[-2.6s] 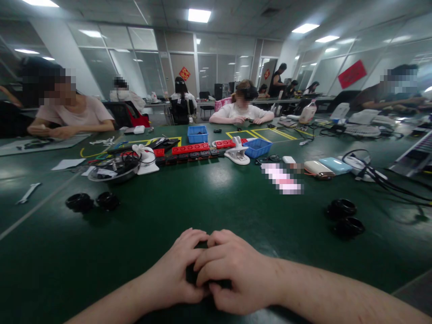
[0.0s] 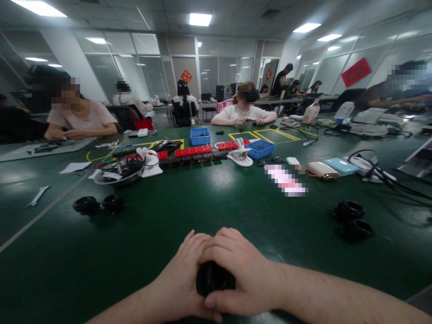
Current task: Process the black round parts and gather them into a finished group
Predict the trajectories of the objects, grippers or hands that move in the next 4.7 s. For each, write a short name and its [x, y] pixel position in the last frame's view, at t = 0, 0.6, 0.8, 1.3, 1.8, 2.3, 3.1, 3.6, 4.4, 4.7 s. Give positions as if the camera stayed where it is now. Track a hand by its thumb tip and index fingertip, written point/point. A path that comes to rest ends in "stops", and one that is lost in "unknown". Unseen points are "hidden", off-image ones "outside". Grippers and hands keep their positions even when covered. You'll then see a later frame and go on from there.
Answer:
black round threaded fitting: [212, 280] [200, 280] [199, 284] [214, 274] [200, 274] [213, 271] [200, 277] [211, 271] [212, 273] [204, 275]
black ring nut: [223, 278] [225, 296] [228, 298] [223, 271] [222, 282] [223, 268] [221, 284] [221, 270] [223, 273] [221, 280]
left hand: [217, 312]/[223, 250] [208, 298]/[224, 280] [209, 308]/[229, 259] [228, 323]/[216, 256] [204, 292]/[224, 264] [221, 305]/[216, 249] [211, 298]/[224, 249] [212, 288]/[217, 260] [219, 289]/[215, 258] [213, 289]/[219, 261]
right hand: [206, 312]/[200, 270] [218, 303]/[208, 305] [220, 304]/[207, 310] [200, 308]/[213, 261] [217, 291]/[202, 282] [204, 300]/[207, 256] [215, 298]/[200, 283] [207, 294]/[207, 263] [201, 308]/[205, 263] [212, 294]/[205, 278]

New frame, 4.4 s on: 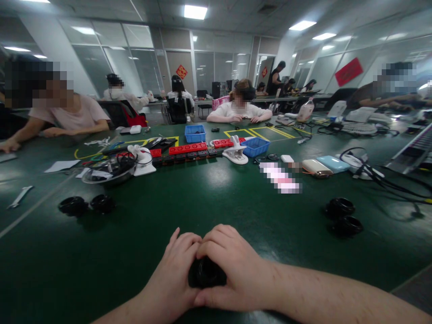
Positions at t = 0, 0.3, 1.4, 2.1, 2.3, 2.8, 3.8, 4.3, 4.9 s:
black round threaded fitting: [205, 273] [196, 275] [198, 281] [205, 277] [203, 278] [204, 281] [205, 277] [190, 236] [189, 236]
black ring nut: [216, 273] [214, 280] [215, 283] [215, 274] [215, 277] [216, 281] [215, 277] [219, 218] [215, 234]
left hand: [212, 288]/[209, 258] [206, 289]/[212, 261] [203, 292]/[216, 267] [212, 293]/[211, 258] [208, 292]/[213, 262] [212, 306]/[216, 249] [209, 294]/[217, 260] [196, 243]/[193, 225] [197, 244]/[191, 215]
right hand: [192, 310]/[198, 263] [204, 295]/[197, 279] [207, 296]/[198, 284] [194, 316]/[197, 263] [199, 303]/[198, 269] [200, 313]/[192, 274] [200, 300]/[191, 266] [214, 228]/[218, 212] [213, 243]/[213, 237]

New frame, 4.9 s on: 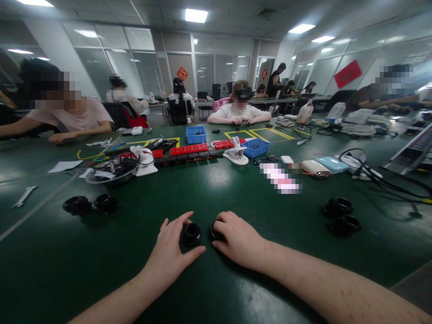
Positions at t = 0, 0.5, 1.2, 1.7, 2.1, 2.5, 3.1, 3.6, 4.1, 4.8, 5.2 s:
black round threaded fitting: [191, 234] [191, 234] [192, 237] [202, 256] [216, 291] [220, 317] [190, 239] [107, 238] [39, 240] [67, 228] [67, 228]
left hand: [199, 243]/[192, 214] [199, 244]/[194, 217] [198, 242]/[198, 224] [206, 270]/[210, 233] [215, 323]/[230, 257] outside/[240, 308] [193, 249]/[191, 231] [115, 239]/[98, 234] [63, 228]/[28, 235] unknown
right hand: [215, 241]/[214, 235] [213, 239]/[212, 224] [213, 240]/[212, 231] stops

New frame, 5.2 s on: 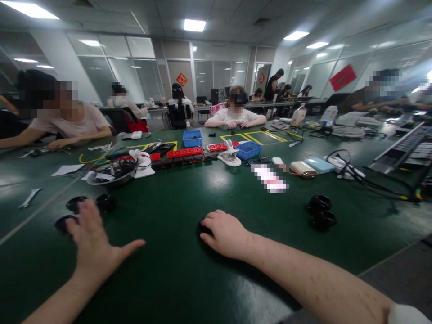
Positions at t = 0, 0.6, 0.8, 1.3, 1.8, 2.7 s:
black ring nut: [204, 229] [208, 215] [207, 221] [198, 223] [189, 222] [167, 243]
left hand: [156, 242]/[109, 211] [205, 246]/[205, 213] [208, 242]/[211, 227] [199, 231]/[201, 218] [193, 226]/[192, 215] [164, 250]/[173, 227]
right hand: [201, 235]/[202, 229] [199, 220]/[203, 198] [199, 218]/[201, 200] [198, 223]/[197, 210] [198, 230]/[196, 218] [197, 237]/[194, 223]

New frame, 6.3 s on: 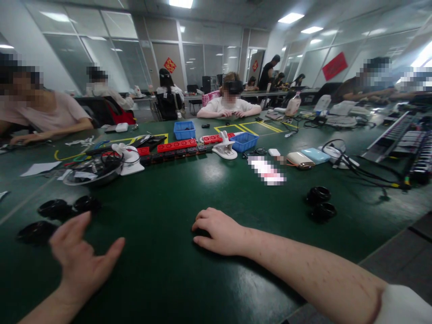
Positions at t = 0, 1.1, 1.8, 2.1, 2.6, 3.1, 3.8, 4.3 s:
black round fitting with ring nut: [318, 195] [295, 194] [190, 238] [184, 239] [195, 259] [181, 251] [194, 254] [179, 258]
right hand: [194, 242]/[192, 234] [291, 191]/[291, 190] [192, 250]/[183, 231] [194, 255]/[181, 257] [181, 278]/[174, 247] [198, 270]/[185, 275] [182, 278]/[184, 252] [197, 281]/[181, 289]

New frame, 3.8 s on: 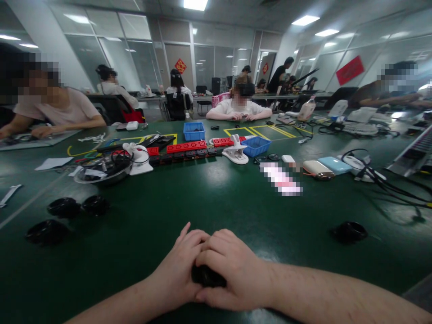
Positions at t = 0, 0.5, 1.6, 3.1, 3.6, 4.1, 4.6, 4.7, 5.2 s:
black round fitting with ring nut: [208, 274] [193, 276] [208, 272] [194, 273] [210, 275] [193, 275] [210, 279] [210, 278] [193, 268]
left hand: [214, 289]/[221, 257] [205, 308]/[228, 264] [215, 289]/[215, 247] [208, 298]/[223, 260] [219, 309]/[214, 255] [205, 304]/[221, 272] [218, 289]/[214, 263] [216, 289]/[211, 270] [204, 295]/[212, 274]
right hand: [196, 305]/[197, 271] [214, 313]/[196, 319] [195, 307]/[191, 262] [219, 316]/[196, 310] [195, 302]/[202, 264] [219, 311]/[205, 317] [194, 312]/[197, 269] [195, 307]/[199, 270] [219, 311]/[202, 319]

